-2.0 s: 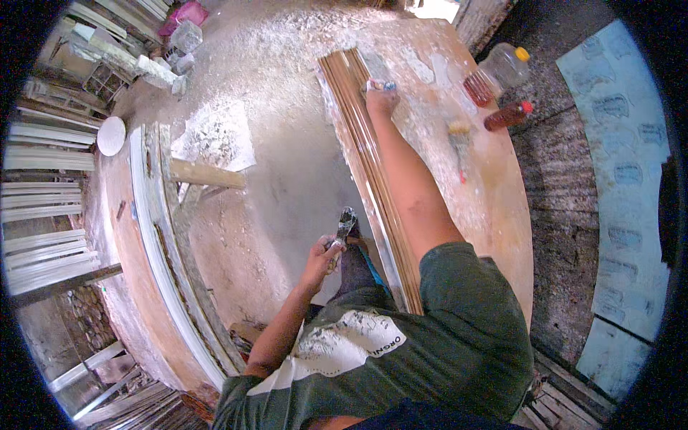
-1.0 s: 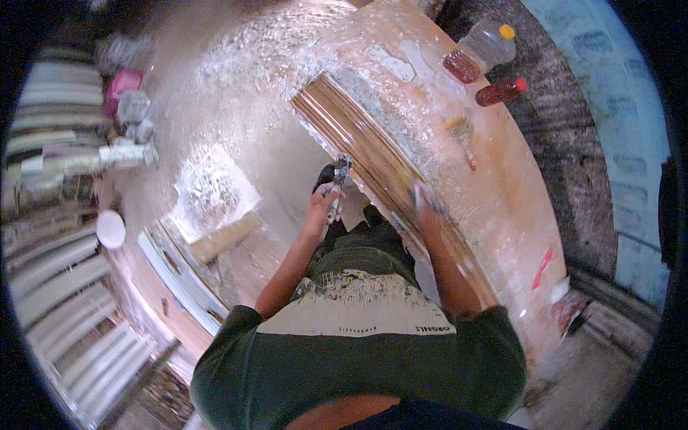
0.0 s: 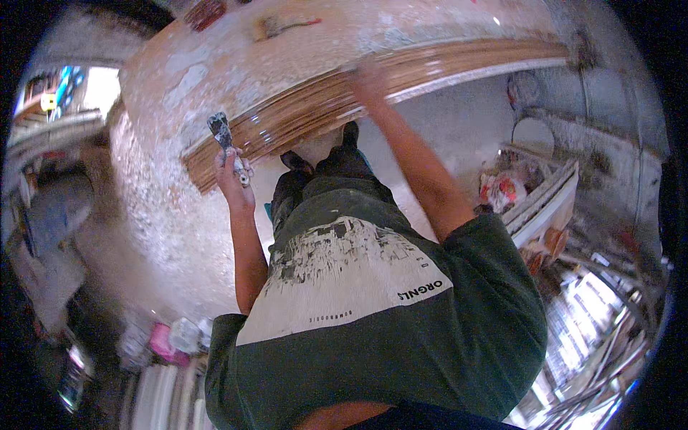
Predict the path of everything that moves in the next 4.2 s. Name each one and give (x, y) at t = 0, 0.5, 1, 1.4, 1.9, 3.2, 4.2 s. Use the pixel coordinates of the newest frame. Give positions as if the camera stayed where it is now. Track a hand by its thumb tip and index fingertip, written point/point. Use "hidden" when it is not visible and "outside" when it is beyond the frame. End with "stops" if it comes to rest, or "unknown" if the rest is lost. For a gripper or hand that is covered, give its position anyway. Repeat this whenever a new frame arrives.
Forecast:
metal putty knife: (228, 146) (310, 73) (411, 20) (465, 37) (509, 25) (506, 61) (380, 181)
paintbrush with dark blue handle: (355, 71) (464, 44) (420, 41) (514, 41) (538, 44) (518, 41) (318, 75)
left hand: (232, 154)/(231, 150) (312, 79)/(312, 80) (410, 31)/(406, 30) (466, 40)/(464, 41) (511, 31)/(507, 30) (512, 65)/(505, 63) (390, 180)/(385, 181)
right hand: (351, 77)/(358, 73) (445, 43)/(449, 43) (402, 47)/(400, 46) (502, 40)/(501, 40) (531, 45)/(529, 41) (510, 38)/(507, 38) (299, 87)/(293, 84)

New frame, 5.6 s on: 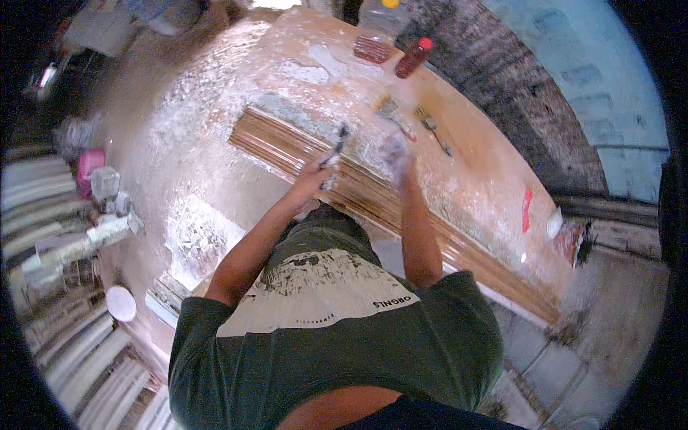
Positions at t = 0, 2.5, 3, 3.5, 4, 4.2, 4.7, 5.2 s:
right hand: (400, 138)/(391, 136) (144, 49)/(144, 45) (144, 18)/(148, 16) outside outside outside outside outside

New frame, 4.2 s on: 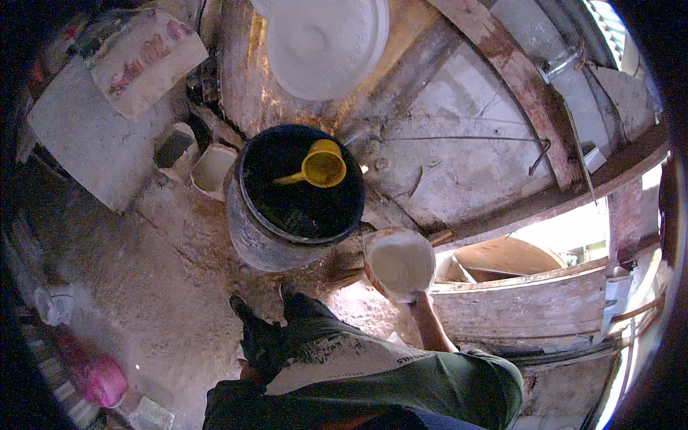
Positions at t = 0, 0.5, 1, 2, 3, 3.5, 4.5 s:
plaster-coated orange bucket: (400, 264) (388, 236) (291, 181) (234, 173) (241, 165) (248, 168) (255, 165)
yellow plastic water dipper: (324, 166) (324, 166) (324, 166) (324, 166) (279, 166) (318, 152) (305, 119)
left hand: (253, 358)/(249, 361) (238, 346)/(236, 349) (246, 341)/(245, 346) (177, 209)/(177, 199) (195, 226)/(187, 216) (208, 222)/(200, 215) (220, 213)/(211, 207)
right hand: (410, 289)/(411, 282) (411, 276)/(404, 264) (335, 215)/(328, 203) (276, 184)/(269, 184) (274, 189)/(274, 193) (322, 175)/(329, 183) (324, 147)/(326, 145)

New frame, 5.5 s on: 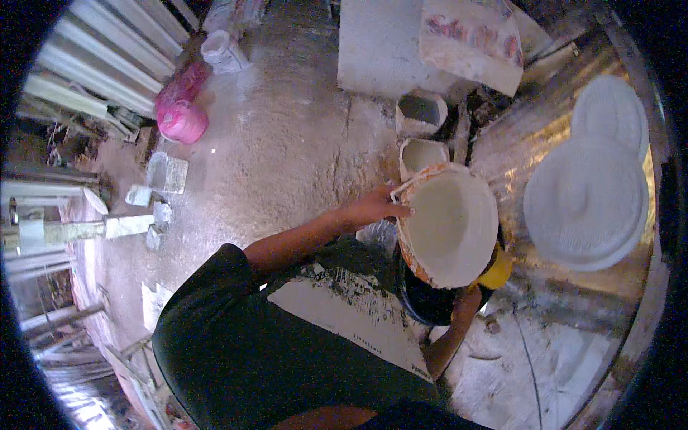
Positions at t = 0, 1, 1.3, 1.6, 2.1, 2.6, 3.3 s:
plaster-coated orange bucket: (447, 225) (453, 232) (454, 231) (453, 234) (456, 233) (454, 233) (372, 110)
yellow plastic water dipper: (496, 268) (456, 293) (456, 293) (456, 293) (456, 293) (456, 293) hidden
left hand: (410, 215)/(413, 196) (427, 226)/(427, 205) (424, 231)/(422, 204) (426, 233)/(430, 212) (428, 228)/(429, 202) (421, 198)/(431, 201) (299, 99)/(312, 102)
right hand: (472, 280)/(469, 282) (496, 223)/(492, 221) (464, 223)/(457, 224) (501, 231)/(504, 225) (519, 225)/(528, 219) (431, 230)/(445, 223) (443, 59)/(434, 68)

